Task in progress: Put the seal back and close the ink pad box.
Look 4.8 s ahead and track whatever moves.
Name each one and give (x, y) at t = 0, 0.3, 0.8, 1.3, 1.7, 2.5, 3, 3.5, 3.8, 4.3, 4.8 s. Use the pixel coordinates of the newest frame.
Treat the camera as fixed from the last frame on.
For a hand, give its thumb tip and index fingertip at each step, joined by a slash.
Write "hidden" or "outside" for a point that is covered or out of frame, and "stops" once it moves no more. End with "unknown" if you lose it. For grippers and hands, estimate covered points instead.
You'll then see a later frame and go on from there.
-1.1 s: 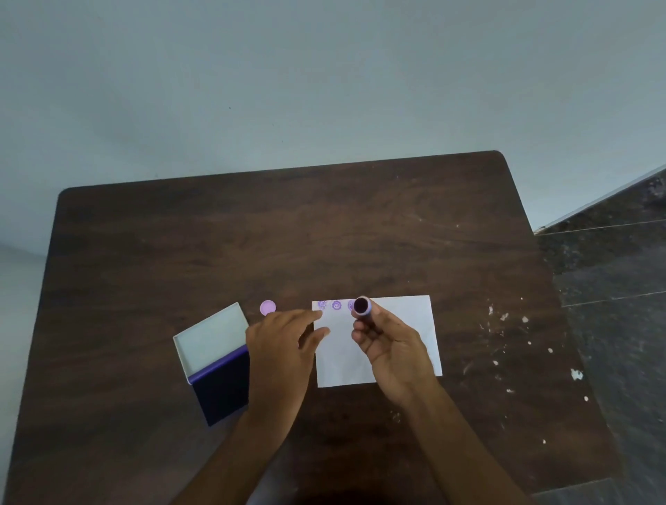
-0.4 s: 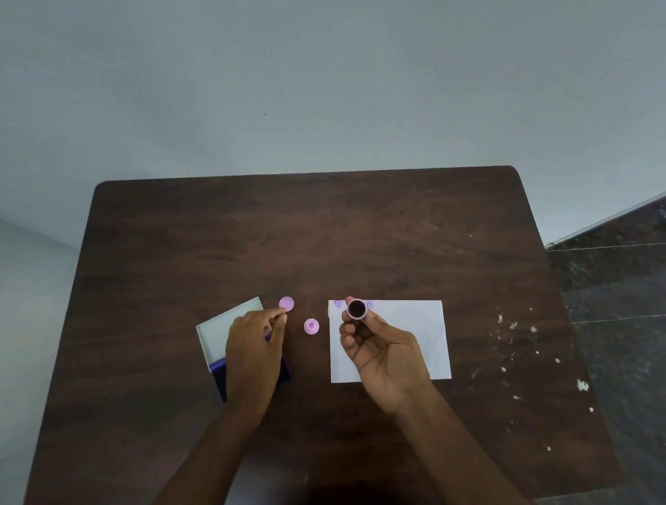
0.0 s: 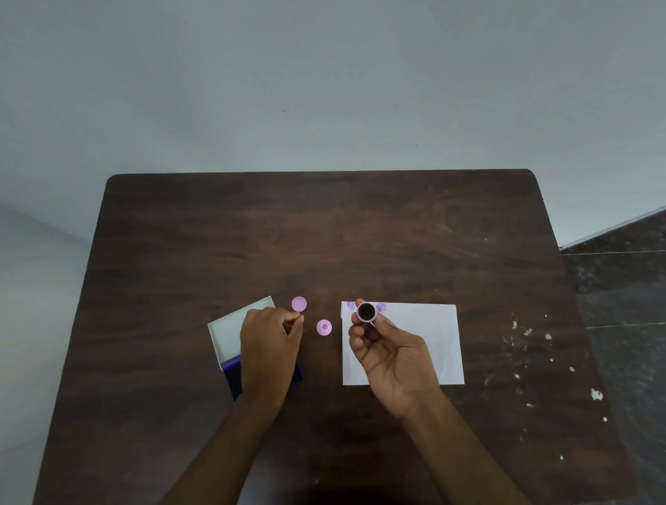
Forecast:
blue seal stamp: (366, 312) (361, 311) (355, 307) (350, 311) (335, 326) (322, 337) (322, 327) (315, 316) (307, 316) (308, 302) (311, 307)
round pink seal cap: (299, 304) (300, 304) (298, 302) (298, 309) (309, 333) (311, 338) (310, 326) (301, 317) (296, 315) (300, 301) hidden
left hand: (298, 315)/(294, 319) (304, 307)/(295, 292) (301, 299)/(298, 290) (301, 308)/(308, 295) (316, 346)/(311, 310) (314, 345)/(295, 286) (313, 333)/(309, 307) (309, 325)/(305, 300) (297, 326)/(295, 302) (298, 322)/(284, 279) (254, 316)/(253, 305)
right hand: (371, 317)/(354, 307) (367, 315)/(351, 306) (361, 312)/(345, 301) (354, 316)/(340, 305) (345, 329)/(330, 317) (332, 334)/(320, 321) (324, 326)/(317, 311) (320, 315)/(311, 303) (308, 314)/(301, 303) (314, 302)/(308, 291) (310, 304)/(316, 303)

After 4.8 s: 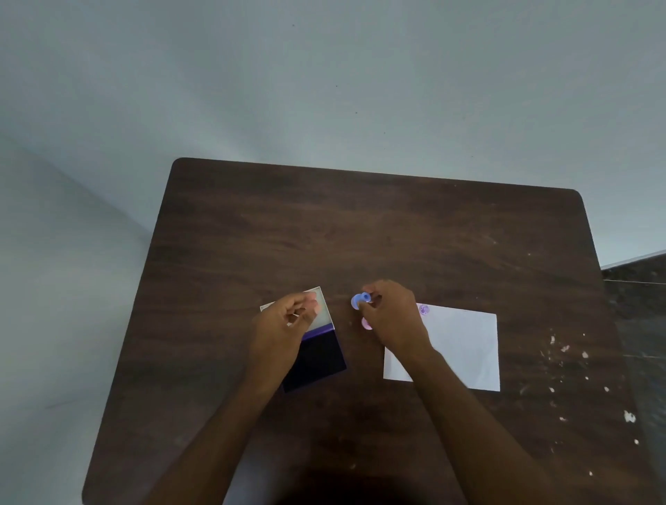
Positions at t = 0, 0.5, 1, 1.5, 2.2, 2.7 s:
left hand: (314, 303)/(311, 293) (285, 308)/(284, 300) (250, 322)/(252, 311) (260, 327)/(263, 316) (249, 339)/(265, 333) (275, 346)/(274, 354)
right hand: (361, 298)/(364, 297) (351, 304)/(362, 300) (352, 293)/(352, 278) (321, 311)/(321, 292) (333, 307)/(337, 321) (314, 343)/(323, 324)

